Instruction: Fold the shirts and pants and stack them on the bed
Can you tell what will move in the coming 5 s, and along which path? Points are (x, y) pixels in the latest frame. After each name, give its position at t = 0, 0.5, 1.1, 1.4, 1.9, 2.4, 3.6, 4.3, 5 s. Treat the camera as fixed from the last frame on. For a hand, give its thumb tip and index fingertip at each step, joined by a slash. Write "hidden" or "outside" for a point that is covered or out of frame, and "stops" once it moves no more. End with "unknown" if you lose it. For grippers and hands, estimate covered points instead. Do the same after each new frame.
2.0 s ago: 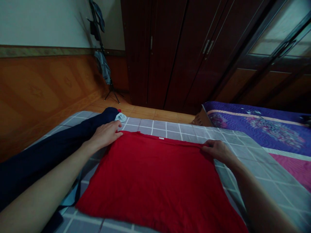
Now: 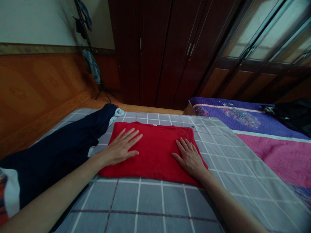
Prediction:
left hand: (136, 151)/(139, 135) (150, 182)/(158, 159) (145, 175)/(147, 174) (143, 179)/(144, 175) (141, 175)/(138, 175) (148, 174)/(155, 158) (147, 147)/(147, 134) (137, 136)/(138, 127) (136, 135)/(135, 125)
right hand: (172, 153)/(176, 141) (158, 169)/(160, 150) (162, 180)/(153, 172) (164, 173)/(159, 177) (164, 178)/(159, 177) (158, 172)/(154, 156) (150, 148)/(155, 135) (144, 140)/(147, 130) (178, 148)/(182, 137)

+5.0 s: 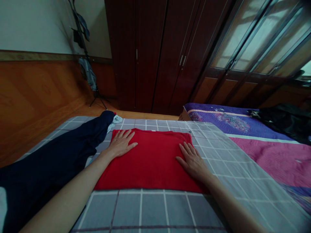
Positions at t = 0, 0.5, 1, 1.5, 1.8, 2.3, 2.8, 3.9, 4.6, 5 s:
red shirt: (152, 159) (152, 159) (152, 159) (152, 159) (154, 160) (154, 159) (154, 160) (132, 152) (130, 151) (124, 155)
left hand: (136, 143)/(133, 132) (135, 143)/(132, 132) (136, 165)/(136, 149) (117, 151)/(115, 140) (114, 150)/(113, 140) (112, 150)/(112, 140) (111, 149)/(111, 140) (110, 146)/(110, 141) (110, 145)/(111, 142) (114, 152)/(111, 140)
right hand: (177, 154)/(181, 142) (177, 157)/(180, 145) (177, 157)/(180, 146) (191, 151)/(196, 150) (192, 157)/(200, 163) (194, 158)/(199, 163) (192, 160)/(192, 160) (112, 152)/(112, 144) unknown

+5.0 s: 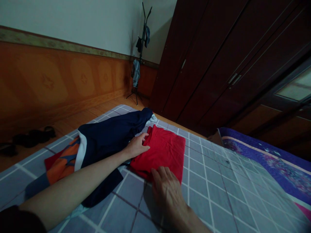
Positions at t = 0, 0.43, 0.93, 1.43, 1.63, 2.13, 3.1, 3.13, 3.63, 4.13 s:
red shirt: (160, 154) (161, 154) (162, 157) (164, 160) (169, 179) (168, 175) stops
left hand: (149, 147)/(149, 135) (145, 144)/(149, 137) (146, 157)/(148, 136) unknown
right hand: (157, 183)/(151, 178) (161, 184)/(157, 187) (181, 194)/(172, 191) (194, 196)/(184, 193) (213, 231)/(199, 221) (174, 208)/(169, 192) (177, 156)/(180, 146) (175, 157)/(178, 146) (165, 198)/(165, 173) (159, 208)/(164, 176)

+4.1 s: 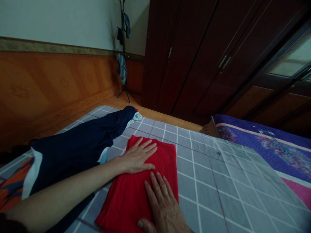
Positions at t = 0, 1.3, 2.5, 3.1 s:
left hand: (155, 167)/(158, 149) (152, 169)/(155, 147) (144, 147)/(144, 137) (139, 142)/(135, 143)
right hand: (138, 223)/(144, 183) (151, 196)/(158, 167) outside/(173, 215) (164, 220)/(164, 220)

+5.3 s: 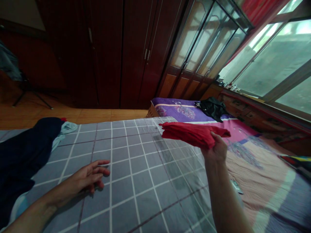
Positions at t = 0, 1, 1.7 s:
red shirt: (193, 134) (184, 152) (184, 149)
right hand: (207, 134)/(209, 129) (191, 167)/(196, 165) (190, 166)/(196, 169)

